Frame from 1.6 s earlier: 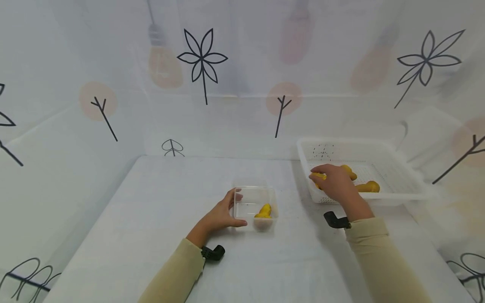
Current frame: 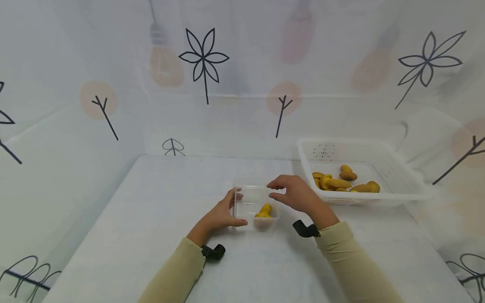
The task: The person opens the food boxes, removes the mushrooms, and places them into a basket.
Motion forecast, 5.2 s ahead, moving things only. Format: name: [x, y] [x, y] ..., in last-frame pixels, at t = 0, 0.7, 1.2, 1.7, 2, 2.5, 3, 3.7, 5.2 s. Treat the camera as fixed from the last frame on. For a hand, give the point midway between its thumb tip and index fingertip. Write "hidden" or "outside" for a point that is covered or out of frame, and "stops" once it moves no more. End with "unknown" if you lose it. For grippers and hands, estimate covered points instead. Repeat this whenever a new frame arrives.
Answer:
yellow-brown mushroom: [264, 212] [264, 212] [264, 212] [264, 212] [259, 215] [258, 214] [256, 213] [254, 209] [275, 185]
right hand: [275, 193] [264, 205] [263, 212] [263, 216] [264, 218] [264, 218] [262, 214] [261, 206] [285, 183]

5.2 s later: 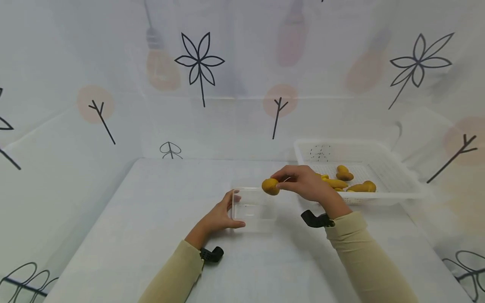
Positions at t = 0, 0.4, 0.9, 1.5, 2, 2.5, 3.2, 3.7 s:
yellow-brown mushroom: [271, 186] [279, 177] [294, 166] [312, 161] [324, 160] [334, 160] [341, 168] [343, 172]
right hand: [281, 184] [290, 174] [306, 164] [325, 158] [337, 156] [345, 155] [351, 163] [354, 169]

